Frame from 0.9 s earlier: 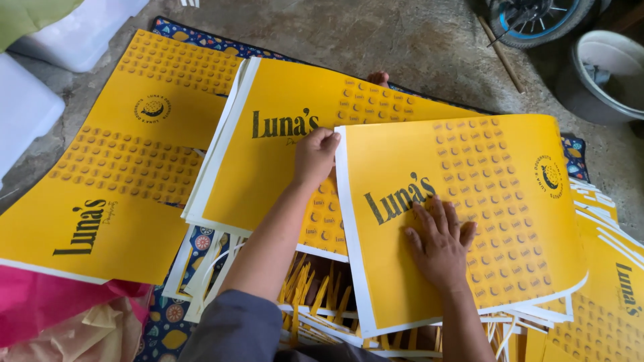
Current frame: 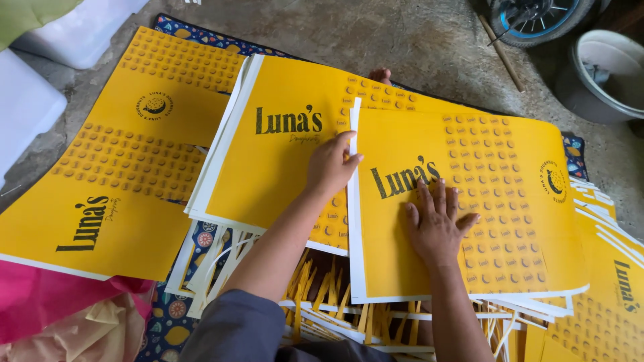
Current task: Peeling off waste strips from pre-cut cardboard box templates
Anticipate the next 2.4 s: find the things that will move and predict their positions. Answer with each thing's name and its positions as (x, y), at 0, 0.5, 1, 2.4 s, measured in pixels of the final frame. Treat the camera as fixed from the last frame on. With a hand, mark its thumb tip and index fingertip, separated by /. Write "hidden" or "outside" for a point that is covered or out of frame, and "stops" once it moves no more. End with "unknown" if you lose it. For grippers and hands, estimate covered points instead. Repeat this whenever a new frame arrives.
left hand: (360, 155)/(353, 132) (352, 168)/(343, 134) (368, 184)/(356, 143) (367, 207)/(373, 166)
right hand: (410, 201)/(421, 182) (412, 196)/(423, 178) (415, 191)/(426, 174) (417, 187)/(429, 170)

